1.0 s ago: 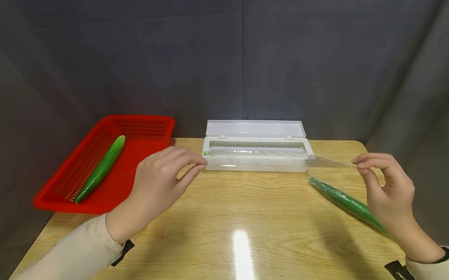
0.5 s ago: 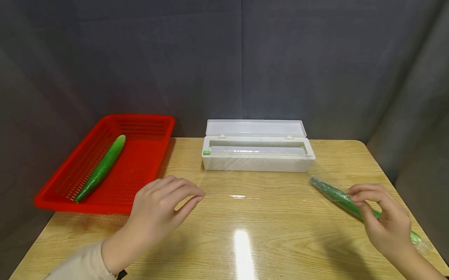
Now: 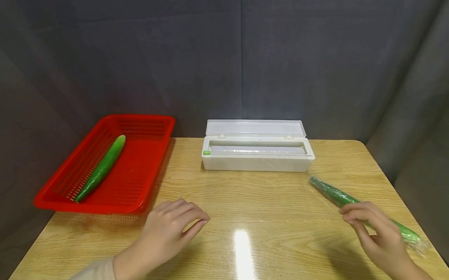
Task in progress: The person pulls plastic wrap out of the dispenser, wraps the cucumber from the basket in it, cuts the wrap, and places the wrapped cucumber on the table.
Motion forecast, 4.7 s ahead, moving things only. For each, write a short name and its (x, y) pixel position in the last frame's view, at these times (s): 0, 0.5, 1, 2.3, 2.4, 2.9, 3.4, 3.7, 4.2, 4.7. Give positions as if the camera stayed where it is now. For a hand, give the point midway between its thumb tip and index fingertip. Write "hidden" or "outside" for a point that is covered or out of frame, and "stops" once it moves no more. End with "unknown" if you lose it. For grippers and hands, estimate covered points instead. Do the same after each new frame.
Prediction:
clear plastic wrap sheet: (267, 188) (262, 194) (261, 197) (259, 198) stops
left hand: (210, 216) (209, 226) (210, 230) (213, 229) (213, 229) (213, 227) (214, 223) (213, 217) (208, 211) (201, 193)
right hand: (339, 214) (326, 228) (319, 236) (301, 238) (300, 238) (300, 237) (299, 231) (304, 226) (310, 222) (312, 220)

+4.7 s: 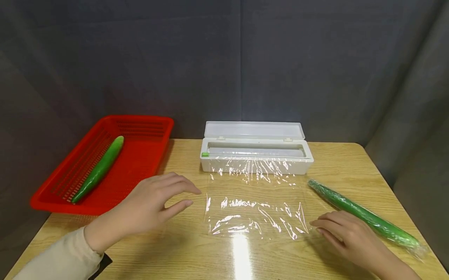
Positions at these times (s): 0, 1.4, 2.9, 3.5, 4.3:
left hand: (199, 196) (153, 114) (120, 122) (117, 135) (122, 146)

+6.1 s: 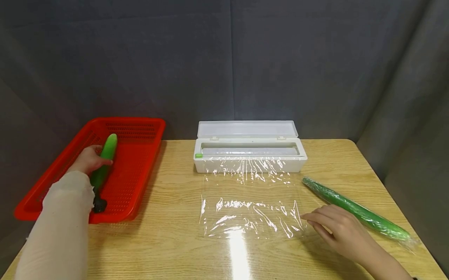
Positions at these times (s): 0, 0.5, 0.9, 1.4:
green cucumber: (100, 172) (100, 162) (103, 154) hidden
left hand: (114, 154) (115, 145) (118, 137) unknown

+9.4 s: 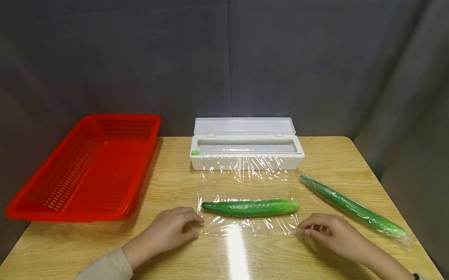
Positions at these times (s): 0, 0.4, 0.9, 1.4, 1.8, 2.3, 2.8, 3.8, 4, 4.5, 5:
left hand: (203, 224) (201, 226) (201, 226) (200, 224) (199, 217) (199, 210) (198, 205) (201, 198) (200, 198) (201, 199) (200, 192)
right hand: (298, 224) (297, 228) (296, 229) (300, 225) (302, 220) (301, 215) (301, 210) (296, 196) (295, 195) (295, 194) (293, 189)

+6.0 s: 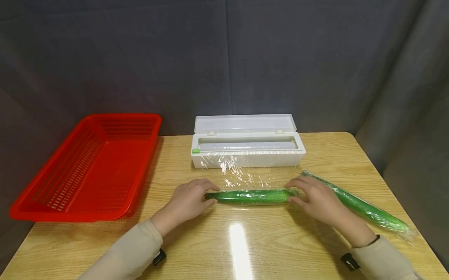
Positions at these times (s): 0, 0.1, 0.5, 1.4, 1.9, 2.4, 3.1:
green cucumber: (251, 197) (251, 197) (251, 196) (251, 191) (250, 189) (250, 189) (250, 184)
clear plastic wrap sheet: (250, 185) (250, 185) (250, 184) (250, 179) (250, 177) (250, 177) (249, 173)
right hand: (284, 190) (283, 191) (282, 192) (282, 185) (282, 180) (278, 185) (279, 178)

